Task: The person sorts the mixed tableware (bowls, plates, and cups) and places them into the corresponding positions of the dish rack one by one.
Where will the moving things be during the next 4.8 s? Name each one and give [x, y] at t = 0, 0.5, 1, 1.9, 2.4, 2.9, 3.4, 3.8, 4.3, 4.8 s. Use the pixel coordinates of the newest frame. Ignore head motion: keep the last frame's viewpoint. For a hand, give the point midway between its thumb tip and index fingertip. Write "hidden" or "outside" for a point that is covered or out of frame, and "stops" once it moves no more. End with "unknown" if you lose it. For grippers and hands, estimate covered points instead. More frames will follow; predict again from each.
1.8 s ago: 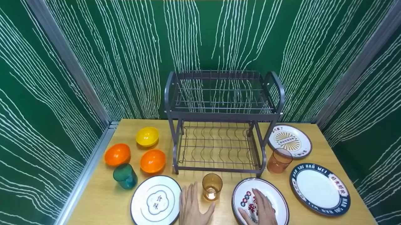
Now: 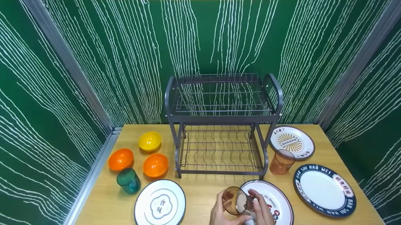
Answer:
amber translucent cup: [236, 201] [239, 206] [241, 207] [229, 193] [221, 188] [217, 174] [212, 153] [209, 138] [203, 131] [197, 128]
left hand: [247, 200] [251, 202] [248, 203] [235, 196] [228, 190] [220, 185] [206, 186] [187, 185] [157, 185] [134, 187]

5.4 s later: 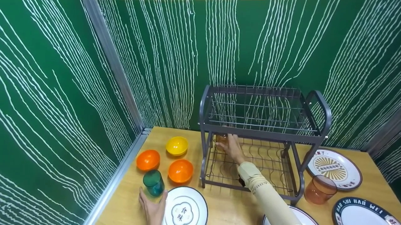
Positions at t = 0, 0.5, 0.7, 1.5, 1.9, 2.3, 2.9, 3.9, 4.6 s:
teal translucent cup: [154, 183] [154, 183] [153, 183] [153, 183] [152, 184] [153, 184] [167, 182] [199, 187] [223, 193]
left hand: [160, 187] [160, 184] [160, 183] [159, 180] [158, 181] [160, 183] [174, 182] [207, 183] [227, 191]
right hand: [228, 133] [227, 134] [227, 132] [229, 132] [230, 133] [235, 133] [237, 134] [238, 156] [241, 173]

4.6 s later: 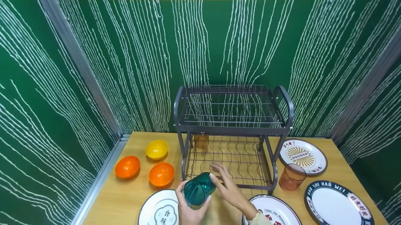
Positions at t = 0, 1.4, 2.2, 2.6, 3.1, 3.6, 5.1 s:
teal translucent cup: [200, 189] [215, 184] [217, 172] [215, 163] [217, 151] [221, 145] [226, 139]
left hand: [206, 188] [220, 188] [220, 179] [216, 170] [203, 156] [195, 146] [195, 145]
right hand: [219, 169] [229, 169] [228, 160] [225, 154] [226, 143] [229, 135] [233, 129]

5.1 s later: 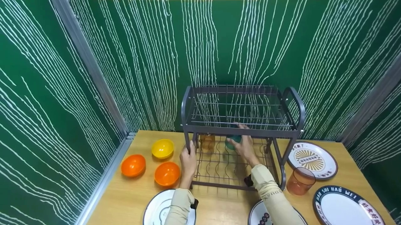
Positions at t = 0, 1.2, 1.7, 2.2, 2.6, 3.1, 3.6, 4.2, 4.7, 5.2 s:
right hand: [240, 130] [233, 132] [233, 131] [239, 132] [247, 138] [252, 148] [265, 160] [291, 167] [312, 168] [309, 168]

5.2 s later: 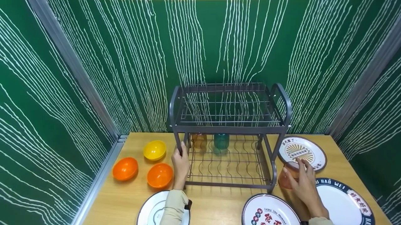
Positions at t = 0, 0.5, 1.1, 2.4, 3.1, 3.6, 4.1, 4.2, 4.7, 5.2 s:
pinkish-brown translucent cup: [291, 176] [291, 175] [293, 174] [281, 190] [263, 192] [258, 195] [261, 196] [260, 196] [257, 194] [255, 189]
left hand: [193, 147] [193, 147] [194, 146] [224, 171] [245, 177] [262, 190] [266, 194] [264, 193] [263, 188] [270, 186]
right hand: [299, 162] [295, 164] [300, 163] [286, 183] [271, 186] [270, 186] [280, 184] [281, 184] [279, 190] [273, 192]

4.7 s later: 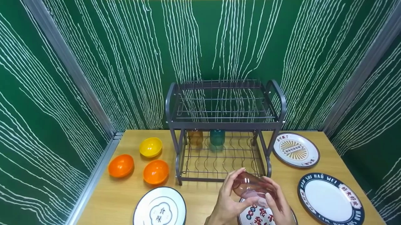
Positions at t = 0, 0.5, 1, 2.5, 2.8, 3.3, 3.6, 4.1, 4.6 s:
pinkish-brown translucent cup: [253, 188] [250, 183] [252, 179] [247, 149] [246, 143] [246, 137] [246, 135] stops
left hand: [257, 183] [264, 180] [267, 175] [262, 144] [261, 139] [260, 133] [260, 129] [262, 124] [260, 120]
right hand: [274, 184] [268, 186] [270, 182] [276, 152] [274, 150] stops

